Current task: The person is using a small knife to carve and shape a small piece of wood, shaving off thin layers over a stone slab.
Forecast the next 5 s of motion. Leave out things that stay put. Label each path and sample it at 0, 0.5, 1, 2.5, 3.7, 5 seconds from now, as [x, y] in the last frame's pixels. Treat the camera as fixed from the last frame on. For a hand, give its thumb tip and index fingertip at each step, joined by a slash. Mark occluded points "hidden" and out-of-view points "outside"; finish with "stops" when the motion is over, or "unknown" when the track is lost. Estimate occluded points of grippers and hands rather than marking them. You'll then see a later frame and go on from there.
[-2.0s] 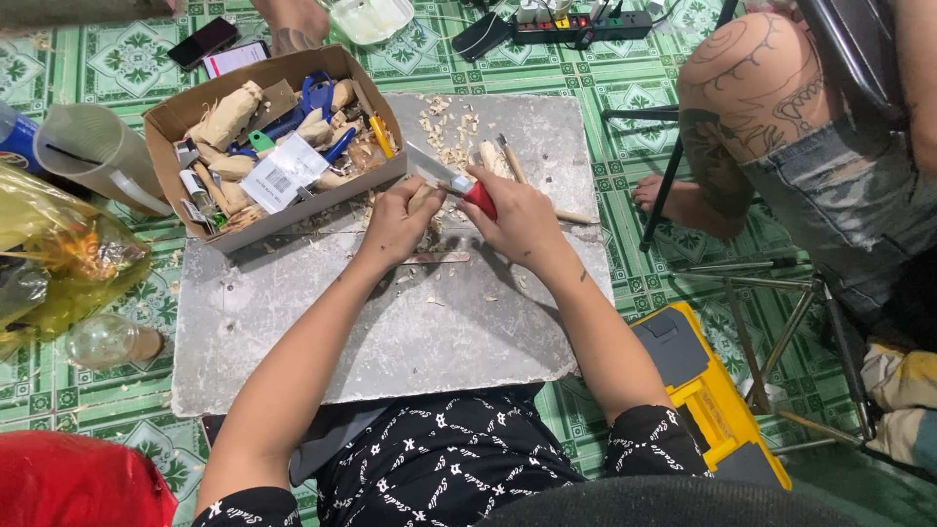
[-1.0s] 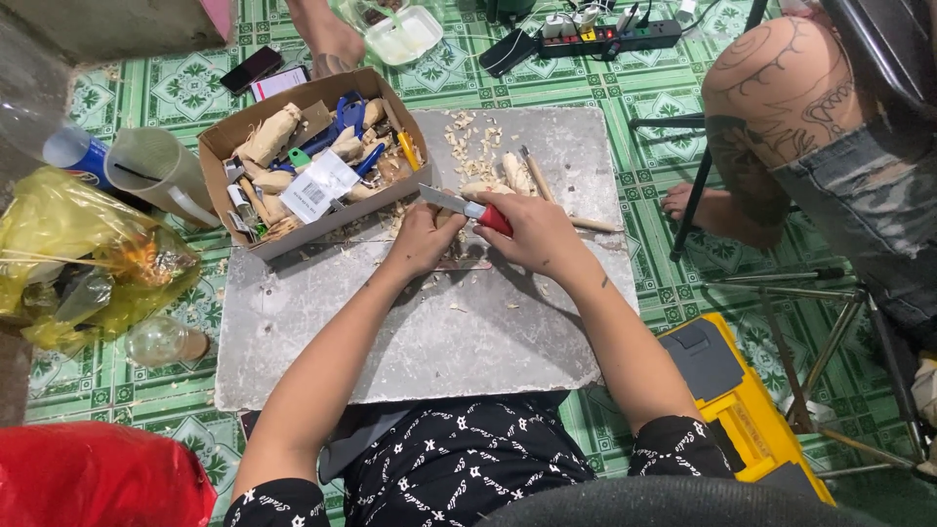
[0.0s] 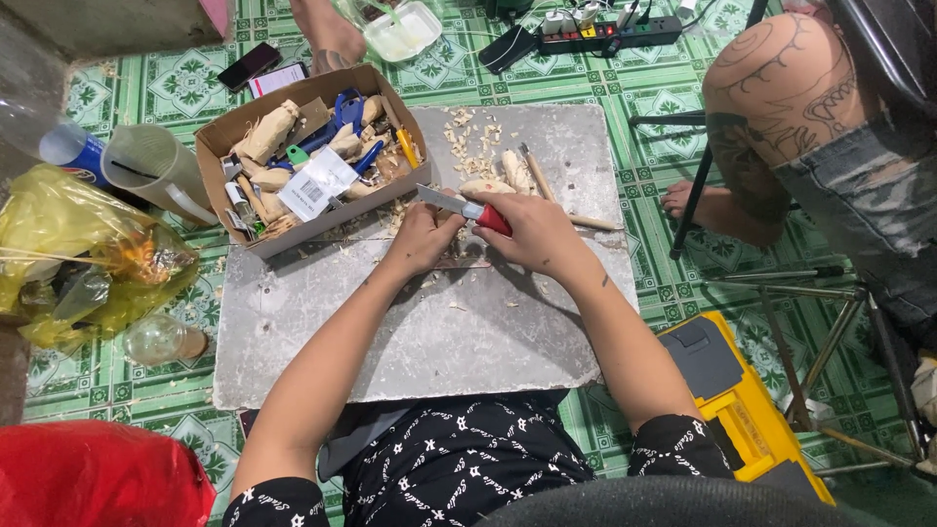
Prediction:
small piece of wood: [444, 218] [449, 216] [446, 211] [429, 203] stops
left hand: [464, 216]/[454, 225] [479, 233]/[464, 207] [486, 229]/[467, 225] [470, 205]/[447, 201] [470, 224]/[465, 213] [475, 210]/[451, 207]

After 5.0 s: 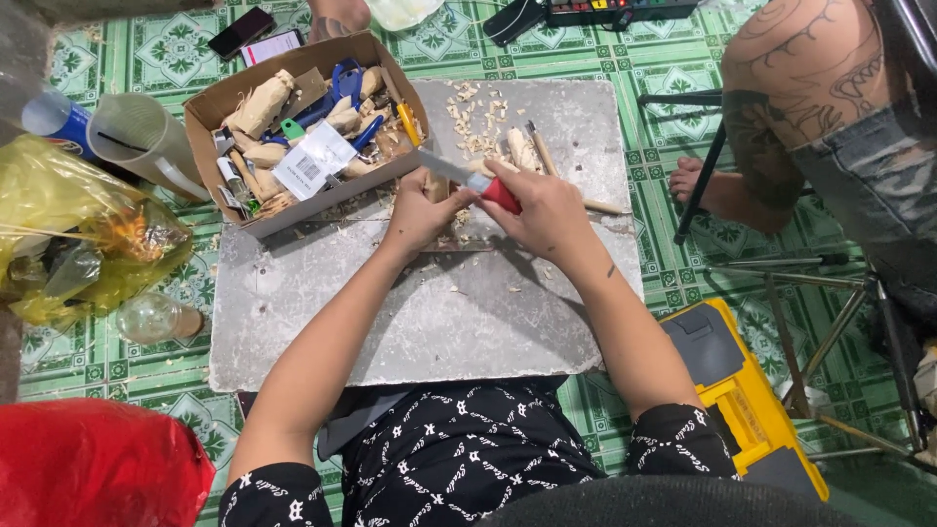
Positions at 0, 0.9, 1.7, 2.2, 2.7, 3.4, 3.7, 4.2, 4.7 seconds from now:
red-handled carving knife: [476, 181] [469, 206] [476, 183] [468, 204] [470, 199] [478, 185] [479, 182] [473, 196] [471, 205]
small piece of wood: [436, 186] [450, 195] [437, 189] [453, 193] [451, 190] [435, 188] [437, 187] [449, 191] [455, 191]
left hand: [480, 193]/[455, 189] [496, 223]/[462, 215] [488, 197]/[457, 198] [487, 215]/[471, 206] [489, 213]/[462, 210] [484, 191]/[451, 198] [481, 195]/[460, 181] [496, 208]/[465, 181] [492, 217]/[464, 209]
right hand: [487, 205]/[485, 163] [487, 223]/[473, 179] [487, 206]/[485, 164] [487, 224]/[474, 184] [484, 217]/[473, 174] [490, 209]/[494, 180] [492, 205]/[492, 167] [489, 218]/[478, 178] [489, 224]/[474, 181]

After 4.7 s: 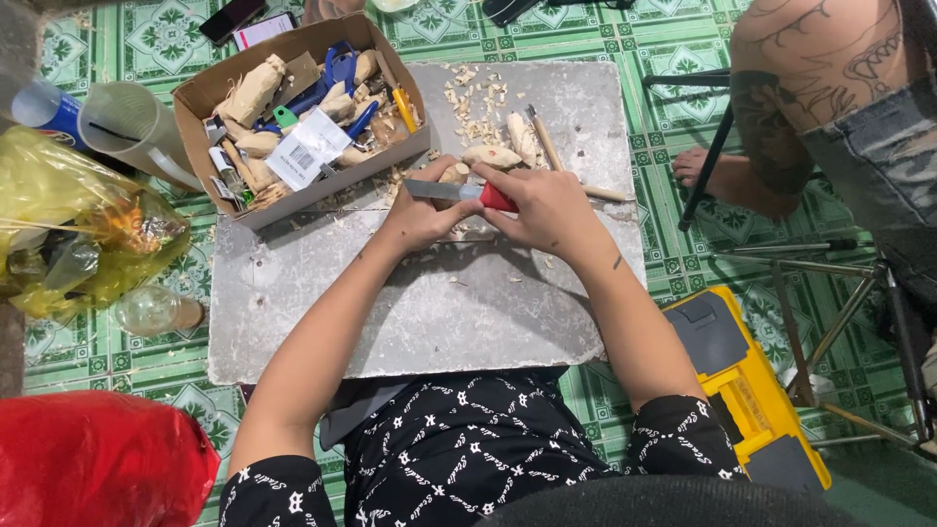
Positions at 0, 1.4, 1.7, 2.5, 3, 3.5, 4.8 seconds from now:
red-handled carving knife: [468, 192] [468, 185] [468, 189] [472, 176] [478, 168] [474, 167] [474, 179]
small piece of wood: [452, 177] [449, 177] [450, 178] [437, 172] [431, 172] [445, 177] [451, 188]
left hand: [490, 204]/[462, 196] [480, 202]/[469, 182] [483, 204]/[473, 186] [489, 189]/[448, 194] [481, 171]/[442, 184] [481, 175]/[451, 204] [476, 189]/[451, 211]
right hand: [488, 211]/[472, 166] [487, 207]/[475, 168] [487, 210]/[476, 172] [485, 197]/[480, 157] [491, 193]/[488, 150] [488, 193]/[487, 155] [489, 210]/[490, 178]

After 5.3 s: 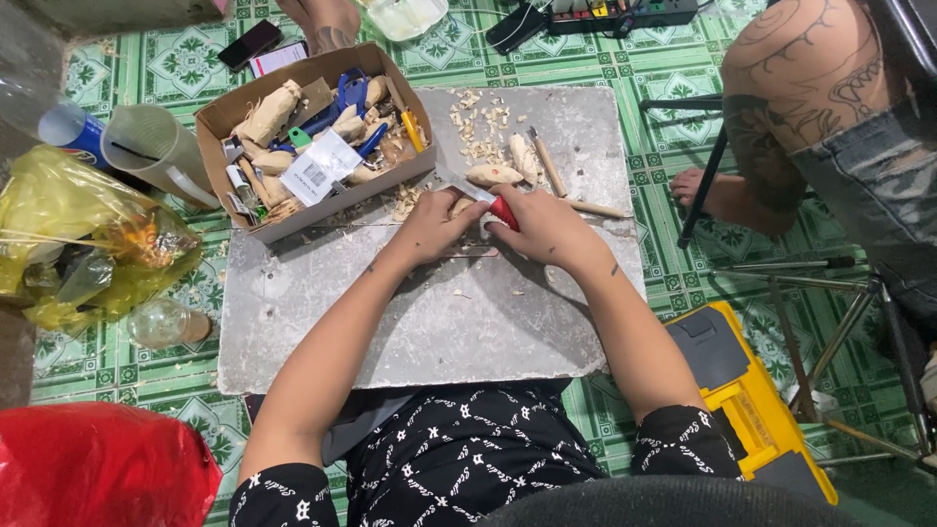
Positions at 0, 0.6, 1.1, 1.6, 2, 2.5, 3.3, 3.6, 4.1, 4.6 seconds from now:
left hand: [486, 207]/[458, 227] [486, 207]/[460, 225] [486, 206]/[461, 224] [485, 206]/[461, 222] [485, 208]/[462, 221] [481, 204]/[461, 221] [491, 204]/[466, 226] [485, 216]/[457, 230] [491, 223]/[471, 223] [494, 225]/[479, 213]
right hand: [497, 226]/[496, 196] [497, 227]/[496, 197] [496, 226]/[496, 197] [496, 227]/[495, 195] [497, 226]/[496, 195] [495, 227]/[495, 198] [489, 220]/[480, 189] stops

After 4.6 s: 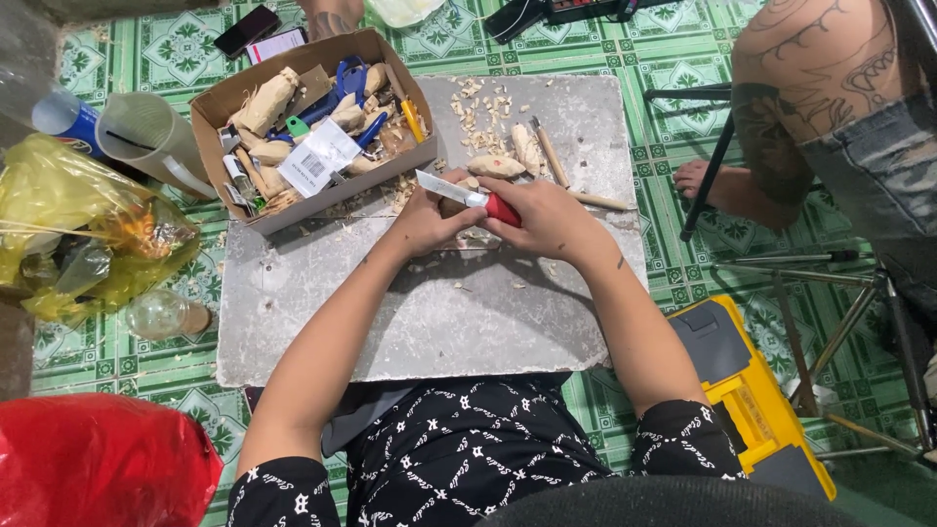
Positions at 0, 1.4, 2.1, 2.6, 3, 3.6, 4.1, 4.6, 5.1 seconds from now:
red-handled carving knife: [474, 199] [482, 186] [480, 181] [474, 192] [475, 200] [481, 186] [486, 175] [480, 192] [478, 201]
small piece of wood: [455, 199] [450, 192] [448, 188] [454, 190] [459, 188] [453, 181] [444, 179] [459, 184] [462, 191]
left hand: [496, 216]/[481, 205] [498, 197]/[459, 202] [471, 196]/[464, 194] [476, 202]/[471, 196] [497, 215]/[477, 196] [495, 200]/[456, 207] [486, 191]/[455, 197] [494, 211]/[479, 187] [497, 214]/[479, 211]
right hand: [493, 220]/[481, 180] [503, 212]/[495, 163] [494, 208]/[494, 166] [490, 215]/[484, 173] [490, 220]/[484, 182] [499, 213]/[487, 167] [499, 204]/[499, 163] [497, 218]/[493, 176] [498, 224]/[488, 180]

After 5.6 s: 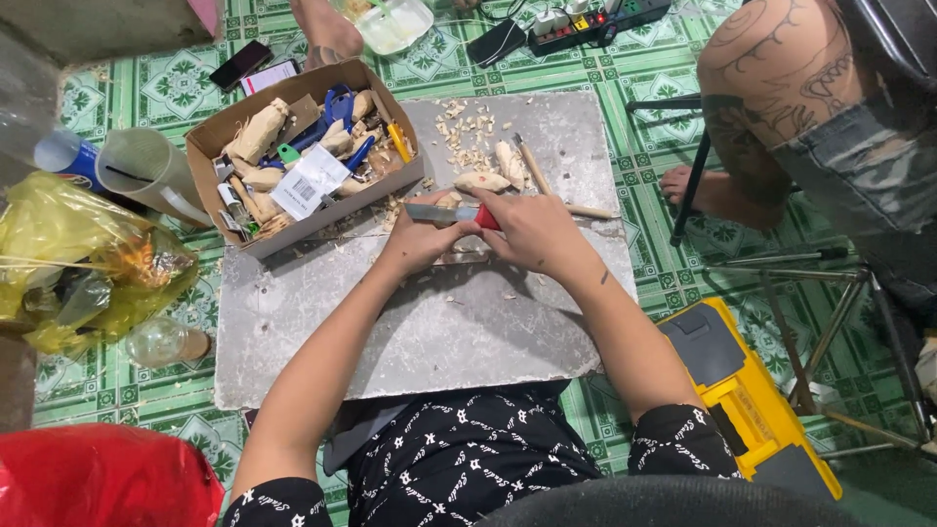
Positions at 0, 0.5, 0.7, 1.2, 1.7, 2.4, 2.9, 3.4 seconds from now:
left hand: [491, 228]/[460, 237] [483, 216]/[450, 227] [473, 204]/[440, 222] [469, 216]/[449, 217] [489, 235]/[449, 240] [490, 221]/[451, 228] [469, 208]/[457, 220] [462, 230]/[466, 218]

